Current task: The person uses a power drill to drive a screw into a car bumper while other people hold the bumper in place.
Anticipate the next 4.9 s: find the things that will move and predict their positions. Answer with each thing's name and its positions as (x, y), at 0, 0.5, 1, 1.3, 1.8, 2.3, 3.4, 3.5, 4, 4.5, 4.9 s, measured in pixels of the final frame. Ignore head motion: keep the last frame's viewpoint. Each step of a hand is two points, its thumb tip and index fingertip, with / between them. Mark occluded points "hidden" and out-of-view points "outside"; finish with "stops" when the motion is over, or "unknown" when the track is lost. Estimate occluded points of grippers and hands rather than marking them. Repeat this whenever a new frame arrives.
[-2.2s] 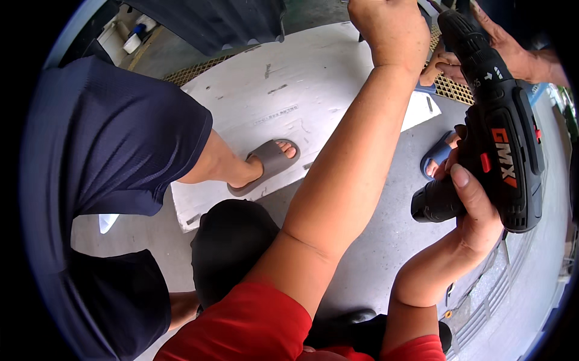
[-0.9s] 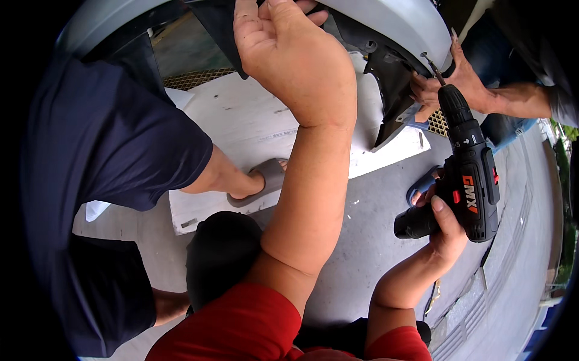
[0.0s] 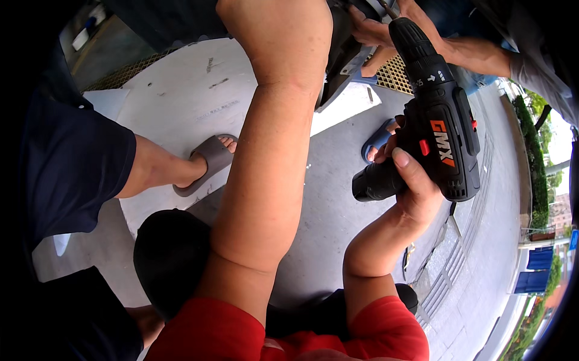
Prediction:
black GMX cordless drill: (432, 128) (434, 128) (432, 129) (426, 126) (423, 133) (423, 128) (426, 128) (426, 128) (425, 123) (421, 123) (408, 128)
left hand: outside (310, 3)/outside outside outside outside outside unknown
right hand: (394, 153)/(418, 110) (396, 152)/(417, 110) (395, 155)/(417, 114) (387, 155)/(412, 118) (388, 160)/(409, 118) (391, 153)/(412, 111) (396, 150)/(414, 109) (397, 150)/(413, 110) (387, 150)/(416, 111) (386, 151)/(411, 116) (368, 160)/(387, 139)

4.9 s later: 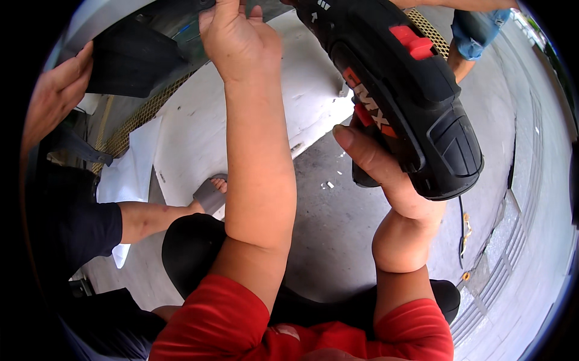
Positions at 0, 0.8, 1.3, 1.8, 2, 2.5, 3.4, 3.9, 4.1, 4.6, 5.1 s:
black GMX cordless drill: (385, 90) (390, 95) (377, 95) (379, 98) (387, 95) (418, 96) (400, 92) (401, 91) (399, 88) (403, 86) (392, 88)
right hand: (342, 143)/(358, 112) (335, 150)/(352, 115) (333, 160)/(348, 120) (337, 159)/(357, 108) (344, 161)/(362, 112) (344, 189)/(391, 70) (321, 179)/(351, 87) (320, 178)/(350, 86) (322, 176)/(346, 87) (323, 174)/(352, 75) (315, 178)/(343, 84)

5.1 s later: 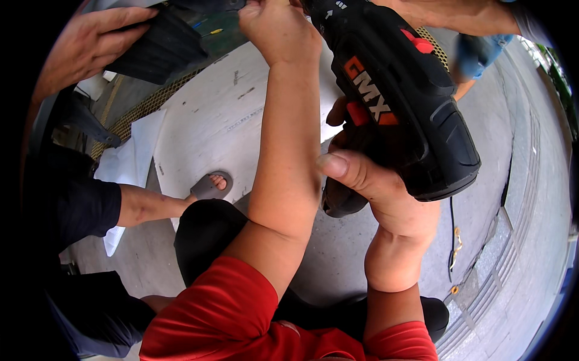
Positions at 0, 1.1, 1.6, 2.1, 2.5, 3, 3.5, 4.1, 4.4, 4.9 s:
black GMX cordless drill: (385, 96) (399, 95) (395, 95) (397, 90) (395, 93) (392, 93) (394, 90) (400, 90) (403, 88) (398, 88)
right hand: (315, 166)/(345, 90) (325, 165)/(368, 85) (327, 156)/(358, 87) (324, 158)/(365, 72) (325, 157)/(356, 74) (322, 158)/(353, 79) (324, 156)/(353, 83) (326, 157)/(367, 75) (333, 144)/(362, 72) (328, 153)/(358, 72)

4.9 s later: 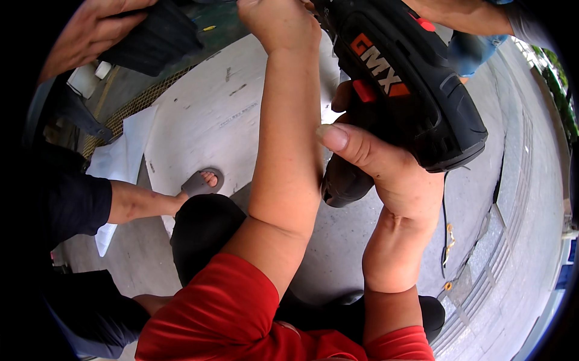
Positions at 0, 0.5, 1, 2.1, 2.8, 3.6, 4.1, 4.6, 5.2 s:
black GMX cordless drill: (391, 76) (390, 73) (390, 75) (392, 71) (400, 69) (390, 67) (390, 63) (384, 60) (379, 62)
right hand: (320, 141)/(351, 62) (320, 137)/(347, 61) (318, 138)/(348, 61) (324, 135)/(353, 66) (329, 138)/(363, 58) (315, 127)/(352, 59) (326, 124)/(360, 61) (328, 116)/(353, 66) (322, 116)/(346, 59)

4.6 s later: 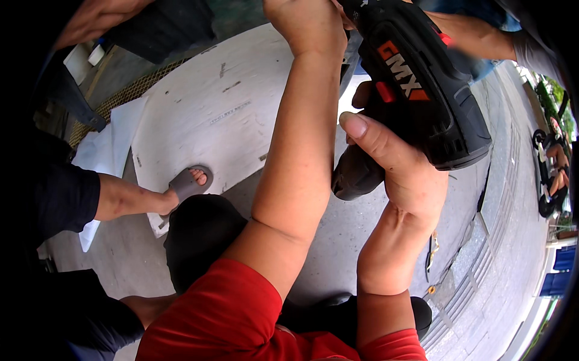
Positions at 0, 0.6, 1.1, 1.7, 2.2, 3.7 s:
black GMX cordless drill: (407, 78) (402, 79) (399, 88) (494, 156) (517, 168) (502, 163)
left hand: outside outside outside outside outside (422, 111)/(406, 86)
right hand: (347, 127)/(373, 78) (341, 126)/(368, 70) (347, 132)/(364, 96) (455, 170)/(481, 132) (488, 174)/(512, 143) (500, 146)/(501, 126)

